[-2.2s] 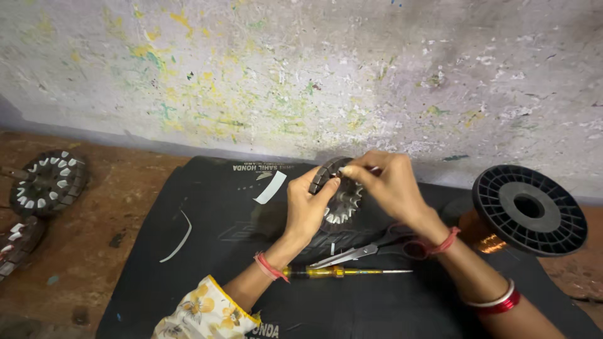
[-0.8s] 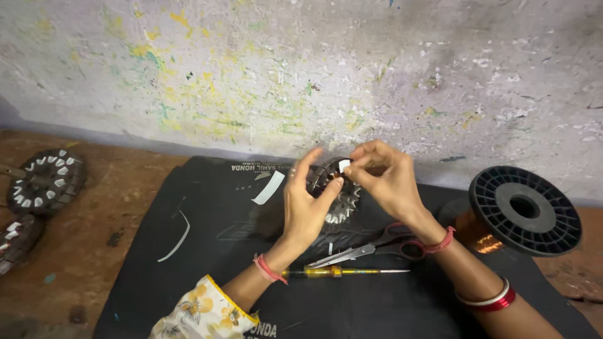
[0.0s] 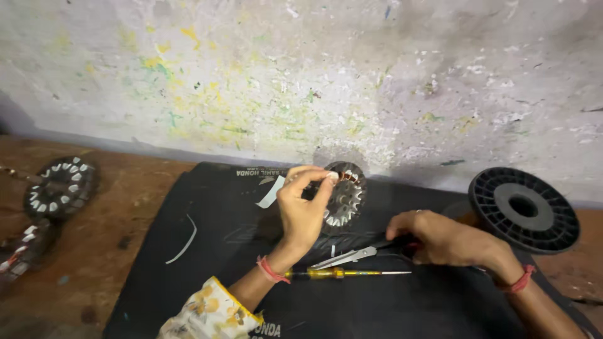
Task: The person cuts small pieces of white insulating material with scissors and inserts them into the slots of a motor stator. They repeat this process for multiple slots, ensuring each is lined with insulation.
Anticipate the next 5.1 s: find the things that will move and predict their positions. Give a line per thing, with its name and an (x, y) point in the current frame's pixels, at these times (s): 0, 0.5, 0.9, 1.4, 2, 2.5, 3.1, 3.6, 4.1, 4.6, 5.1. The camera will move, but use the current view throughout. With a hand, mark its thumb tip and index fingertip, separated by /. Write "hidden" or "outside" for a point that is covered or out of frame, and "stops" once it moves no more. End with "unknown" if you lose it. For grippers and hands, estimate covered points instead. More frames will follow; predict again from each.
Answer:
scissors with red and black handles: (368, 251) (369, 250) (371, 232) (391, 199) (378, 201) (369, 204) (368, 206) (369, 208) (370, 209) (361, 240) (360, 240)
small white insulation piece: (333, 176) (324, 170) (295, 150) (324, 167) (342, 183) (343, 185) (350, 195) (351, 198) (352, 199) (347, 184) (331, 171)
left hand: (333, 180)/(329, 174) (321, 170)/(318, 169) (296, 152)/(297, 147) (323, 167)/(327, 160) (343, 186)/(347, 176) (340, 185)/(346, 171) (351, 194)/(349, 177) (352, 196)/(351, 180) (352, 197)/(350, 181) (343, 186)/(346, 174) (329, 173)/(328, 168)
right hand: (411, 259)/(387, 234) (406, 257)/(392, 234) (408, 252)/(409, 233) (381, 238)/(393, 196) (371, 243)/(384, 203) (365, 251)/(379, 207) (362, 256)/(376, 208) (363, 258)/(374, 211) (366, 253)/(375, 212) (367, 257)/(367, 221) (396, 253)/(371, 219)

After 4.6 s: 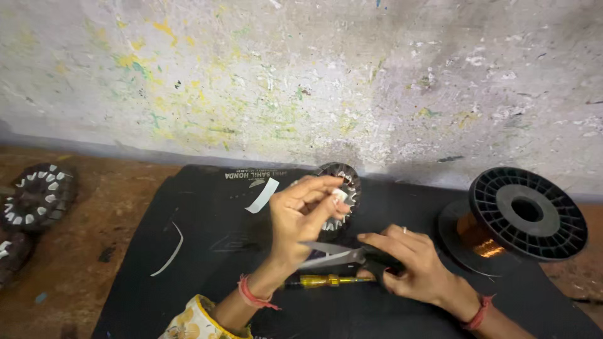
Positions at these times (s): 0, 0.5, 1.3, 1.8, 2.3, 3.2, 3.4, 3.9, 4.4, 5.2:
round motor stator with copper windings: (337, 198) (337, 198) (337, 198) (337, 198) (337, 198) (337, 198) (337, 198) (327, 202) stops
small white insulation piece: (339, 195) (321, 182) (355, 219) (342, 206) (346, 208) (347, 209) (350, 179) (333, 175) (334, 181) hidden
left hand: (335, 197)/(338, 184) (319, 183)/(317, 179) (348, 225)/(348, 222) (339, 217)/(338, 215) (343, 213)/(338, 202) (342, 206)/(336, 196) (327, 197)/(309, 166) (331, 199)/(328, 180) stops
right hand: (362, 272)/(362, 234) (394, 265)/(366, 229) (367, 235)/(357, 206) (348, 218)/(342, 195) (356, 212)/(349, 203) (354, 211)/(352, 201) (360, 183)/(357, 172) (343, 179)/(339, 170) (342, 185)/(337, 176) (338, 185)/(335, 179)

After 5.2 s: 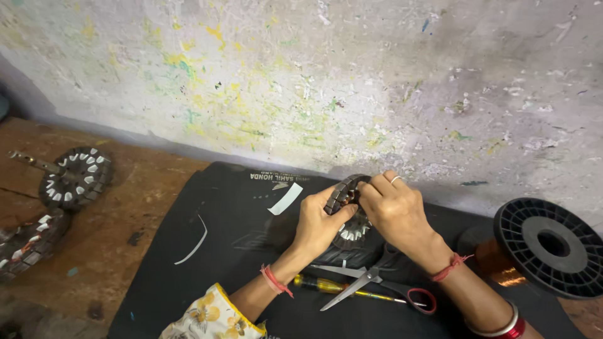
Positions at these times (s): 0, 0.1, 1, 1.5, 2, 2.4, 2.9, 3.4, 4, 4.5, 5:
small white insulation piece: hidden hidden (357, 191) hidden hidden hidden (362, 187) (361, 184) (365, 184) (369, 180) (372, 199)
right hand: (365, 195)/(364, 188) (366, 197)/(365, 190) (367, 197)/(364, 189) (366, 196)/(364, 190) (365, 194)/(365, 190) (365, 197)/(365, 197) (369, 191)/(369, 180) (371, 188)/(366, 178) (375, 185)/(373, 180) (376, 182)/(375, 178) (375, 198)/(380, 197)

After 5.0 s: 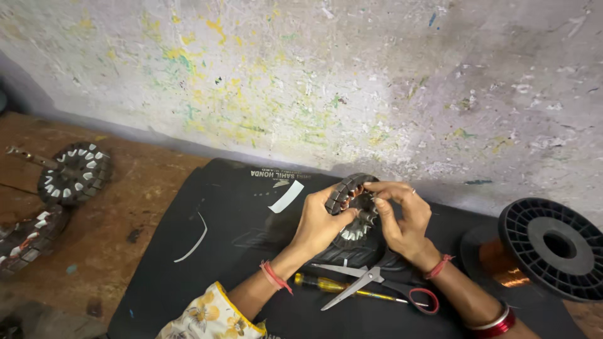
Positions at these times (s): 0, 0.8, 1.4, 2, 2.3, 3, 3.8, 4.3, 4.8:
small white insulation piece: (373, 197) (362, 187) (363, 186) (359, 186) (360, 185) (365, 187) (355, 191) stops
left hand: (354, 211)/(357, 194) (353, 208)/(355, 197) (352, 208)/(349, 190) (351, 208)/(349, 191) (352, 208)/(350, 192) (353, 200)/(343, 172) (351, 198)/(350, 185) (350, 199)/(350, 190) (350, 196)/(349, 194)
right hand: (376, 197)/(381, 195) (370, 188)/(370, 181) (372, 188)/(370, 183) (367, 195)/(362, 188) (368, 195)/(364, 188) (377, 189)/(374, 187) (369, 201)/(362, 186) (363, 197)/(361, 185) (358, 200)/(359, 188)

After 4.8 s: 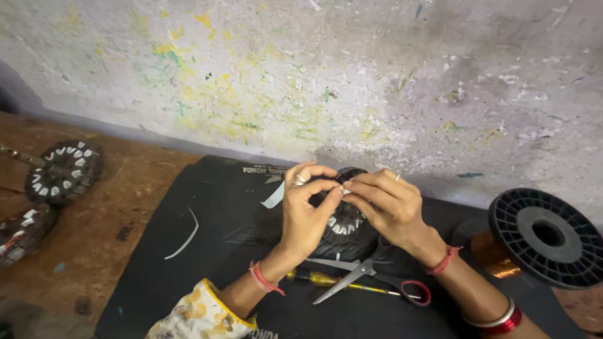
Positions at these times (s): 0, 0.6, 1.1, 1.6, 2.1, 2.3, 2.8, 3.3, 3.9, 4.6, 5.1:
small white insulation piece: (345, 191) (350, 189) (348, 193) (347, 189) (357, 238) (361, 259) (358, 260) (355, 261) (356, 200) stops
left hand: (341, 193)/(340, 190) (343, 195)/(345, 180) (343, 193)/(342, 187) (340, 190)/(341, 186) (340, 190)/(342, 185) (331, 182)/(331, 179) (332, 183)/(333, 179) (335, 186)/(334, 176) (355, 207)/(349, 194) (352, 202)/(349, 197) (354, 207)/(353, 201)
right hand: (348, 196)/(349, 184) (356, 193)/(356, 182) (354, 195)/(355, 187) (352, 194)/(352, 179) (354, 192)/(351, 183) (355, 188)/(351, 182) (360, 256)/(358, 251) (363, 259)/(364, 252) (364, 198)/(357, 192) (362, 197)/(357, 192) (361, 193)/(352, 202)

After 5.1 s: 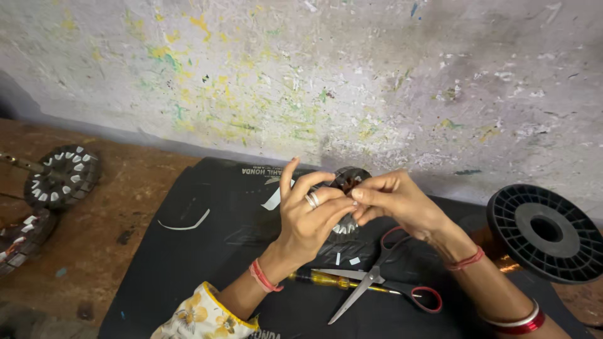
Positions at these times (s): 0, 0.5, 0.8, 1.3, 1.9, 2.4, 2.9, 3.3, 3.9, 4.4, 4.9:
small white insulation piece: (355, 201) (352, 202) (359, 180) (356, 178) (350, 180) (350, 181) (347, 184) (344, 188) (344, 184) stops
left hand: (352, 207)/(350, 201) (346, 211)/(351, 204) (350, 202)/(342, 174) (338, 195)/(336, 169) (340, 195)/(338, 168) (342, 196)/(339, 168) (342, 196)/(338, 168) (341, 196)/(337, 169) (340, 196)/(337, 169) (339, 187)/(335, 169) (336, 188)/(333, 171)
right hand: (358, 193)/(350, 201) (357, 204)/(349, 203) (368, 183)/(363, 181) (363, 178)/(360, 175) (358, 179)/(360, 179) (359, 178)/(362, 181) (356, 178)/(359, 184) (353, 187)/(352, 176) (357, 185)/(354, 178) (354, 187)/(351, 179) (349, 194)/(347, 185)

